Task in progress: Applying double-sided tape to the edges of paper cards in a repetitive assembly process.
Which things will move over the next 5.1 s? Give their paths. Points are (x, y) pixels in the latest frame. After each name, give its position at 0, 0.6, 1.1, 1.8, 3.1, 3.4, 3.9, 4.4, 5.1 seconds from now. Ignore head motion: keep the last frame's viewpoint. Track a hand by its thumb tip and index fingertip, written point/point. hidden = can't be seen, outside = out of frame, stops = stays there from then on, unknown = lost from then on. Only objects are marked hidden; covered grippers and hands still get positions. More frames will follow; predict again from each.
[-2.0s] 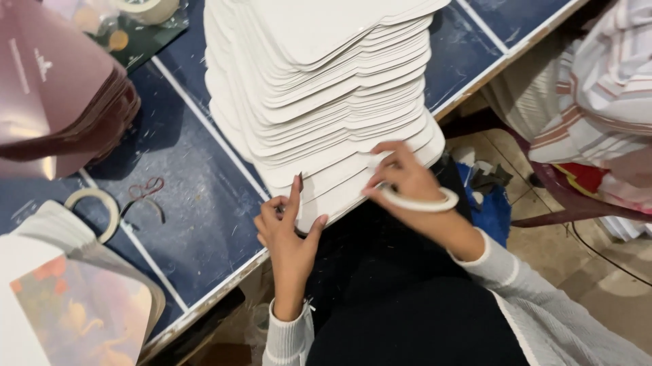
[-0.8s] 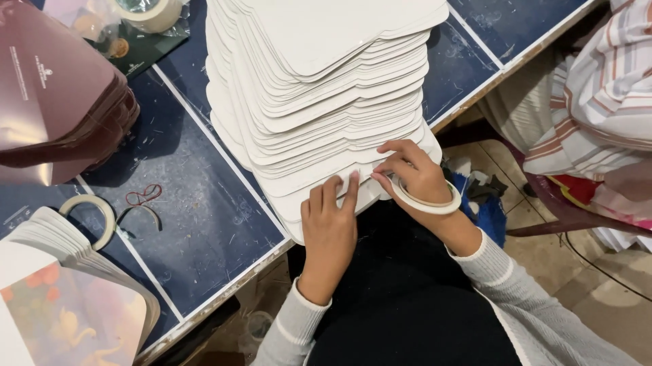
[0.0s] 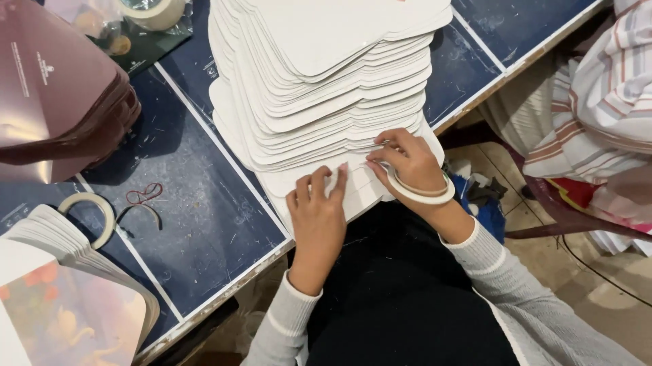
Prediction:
thin white double-sided tape roll: (421, 187) (388, 214) (410, 198) (420, 186) (390, 234) (440, 208) (382, 236) (432, 202) (426, 196)
left hand: (331, 198)/(343, 176) (301, 210)/(281, 171) (316, 210)/(283, 173) (323, 159)/(333, 129) (324, 228)/(293, 191) (322, 229)/(304, 192) (327, 228)/(276, 189) (349, 215)/(324, 172) (316, 166)/(337, 137)
right hand: (373, 159)/(373, 157) (331, 199)/(337, 197) (355, 189)/(361, 185) (366, 157)/(378, 157) (335, 222)/(345, 220) (384, 191)/(384, 189) (333, 225)/(338, 225) (385, 188)/(392, 185) (376, 169)/(380, 167)

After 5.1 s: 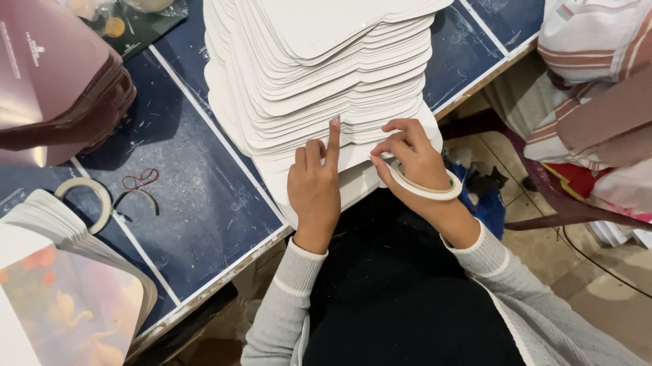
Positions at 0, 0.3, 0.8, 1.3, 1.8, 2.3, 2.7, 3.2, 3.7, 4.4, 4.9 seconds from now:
thin white double-sided tape roll: (425, 182) (424, 175) (417, 197) (421, 200) (380, 227) (430, 188) (428, 185) (423, 193) (376, 217) (429, 191) (421, 181)
left hand: (314, 152)/(335, 122) (325, 175)/(342, 144) (322, 186)/(341, 157) (335, 190)/(349, 158) (323, 213)/(287, 175) (342, 205)/(317, 160) (323, 166)/(338, 129) (345, 192)/(363, 164) (308, 214)/(292, 177) (365, 199)/(344, 148) (298, 152)/(318, 116)
right hand: (374, 155)/(378, 152) (375, 155)/(378, 154) (372, 165)/(373, 160) (375, 170)/(373, 165) (327, 211)/(333, 209) (381, 172)/(391, 170) (374, 154)/(383, 154) (373, 167)/(376, 166) (324, 213)/(329, 210) (379, 173)/(389, 173) (371, 154)/(378, 153)

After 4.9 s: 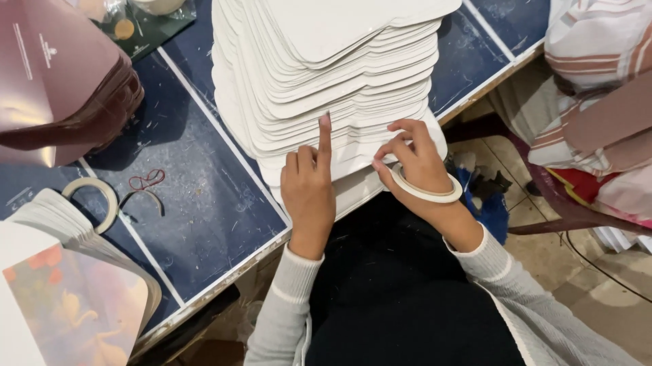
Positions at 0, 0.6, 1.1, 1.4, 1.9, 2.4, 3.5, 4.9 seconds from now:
thin white double-sided tape roll: (426, 185) (428, 208) (383, 221) (442, 186) (441, 191) (430, 183) (407, 200) (421, 168)
left hand: (304, 154)/(325, 119) (352, 198)/(363, 170) (328, 213)/(301, 176) (327, 213)/(307, 176) (343, 189)/(351, 151) (347, 193)/(359, 167) (324, 209)/(296, 174) (305, 132)/(328, 105)
right hand: (376, 158)/(383, 156) (375, 182)/(378, 177) (333, 211)/(337, 210) (389, 172)/(396, 169) (382, 160)/(397, 162) (381, 160)/(386, 159) (353, 187)/(361, 180) (371, 136)/(371, 129)

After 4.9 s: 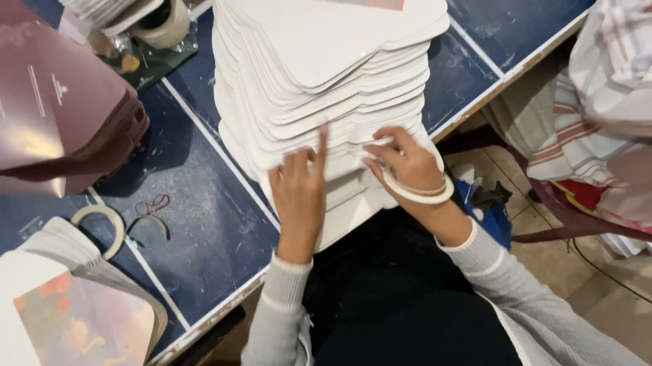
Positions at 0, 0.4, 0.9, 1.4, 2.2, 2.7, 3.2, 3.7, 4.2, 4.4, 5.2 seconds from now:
thin white double-sided tape roll: (418, 187) (412, 200) (363, 218) (420, 188) (415, 188) (414, 215) (360, 222) (415, 190) (423, 189) (411, 189) (371, 217)
left hand: (304, 156)/(325, 130) (341, 188)/(355, 167) (298, 208)/(278, 174) (312, 212)/(286, 172) (314, 158)/(331, 127) (343, 196)/(356, 174) (308, 214)/(266, 170) (325, 206)/(298, 165) (305, 131)/(341, 100) (300, 154)/(328, 125) (295, 209)/(277, 173)
right hand: (369, 157)/(368, 151) (365, 172)/(366, 170) (314, 209)/(320, 205) (371, 180)/(377, 176) (367, 163)/(370, 157) (364, 185)/(366, 182) (314, 210)/(320, 208) (366, 181)/(375, 177) (365, 141)/(378, 145) (364, 159)/(367, 155) (318, 205)/(324, 202)

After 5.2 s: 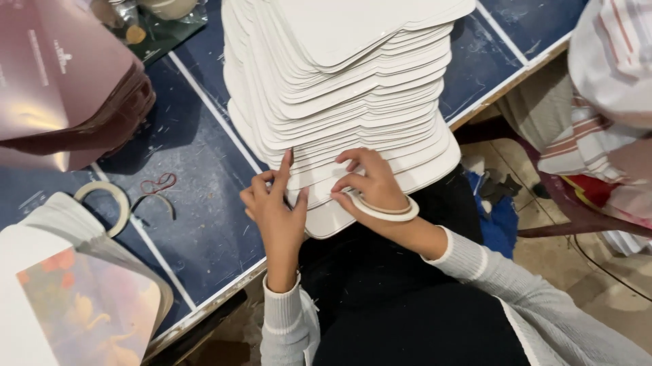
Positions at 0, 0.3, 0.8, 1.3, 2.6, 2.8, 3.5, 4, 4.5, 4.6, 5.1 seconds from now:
thin white double-sided tape roll: (385, 205) (377, 212) (429, 180) (436, 177) (409, 200) (436, 181) (437, 177) (428, 204) (376, 213) (378, 214) (430, 184)
left hand: (306, 195)/(290, 157) (320, 197)/(292, 158) (358, 182)/(338, 138) (323, 124)/(359, 97) (320, 202)/(292, 161) (329, 200)/(303, 155) (327, 128)/(361, 103) (349, 184)/(368, 160) (316, 203)/(291, 163) (323, 201)/(293, 162) (355, 187)/(336, 141)
right hand: (331, 191)/(338, 188) (326, 196)/(331, 194) (383, 167)/(393, 165) (381, 139)/(389, 140) (356, 182)/(361, 178) (382, 165)/(392, 162) (382, 140)/(389, 141) (382, 171)/(385, 172) (327, 198)/(333, 196) (330, 198)/(333, 197) (380, 168)/(392, 166)

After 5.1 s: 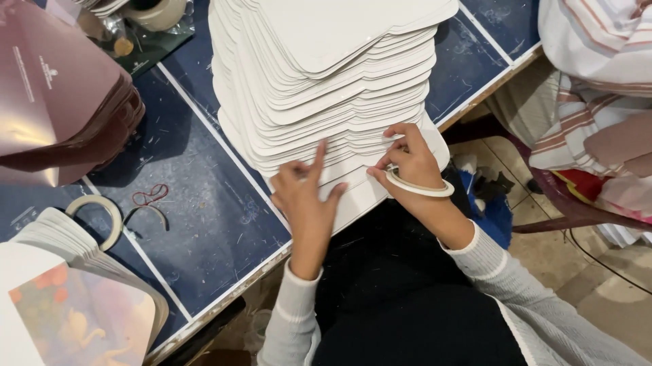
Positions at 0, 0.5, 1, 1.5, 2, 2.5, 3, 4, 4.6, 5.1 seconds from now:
thin white double-sided tape roll: (420, 183) (427, 181) (417, 196) (367, 210) (425, 178) (428, 181) (420, 179) (365, 216) (417, 180) (423, 190)
fanned stack of white paper cards: (328, 100) (328, 80) (327, 98) (327, 98) (327, 98) (326, 94) (329, 88) (327, 98) (327, 98) (330, 72)
left hand: (346, 188)/(325, 144) (303, 121)/(333, 89) (344, 191)/(358, 168) (299, 206)/(276, 166) (314, 203)/(285, 162) (346, 172)/(356, 136) (332, 182)/(345, 162) (313, 205)/(263, 162) (353, 184)/(323, 137) (312, 140)/(335, 111)
right hand: (370, 169)/(382, 166) (371, 136)/(375, 134) (370, 167)/(373, 166) (315, 199)/(321, 197) (375, 169)/(381, 165) (376, 155)/(386, 154) (373, 154)/(376, 154) (318, 204)/(323, 202) (371, 170)/(383, 168) (367, 147)/(375, 147)

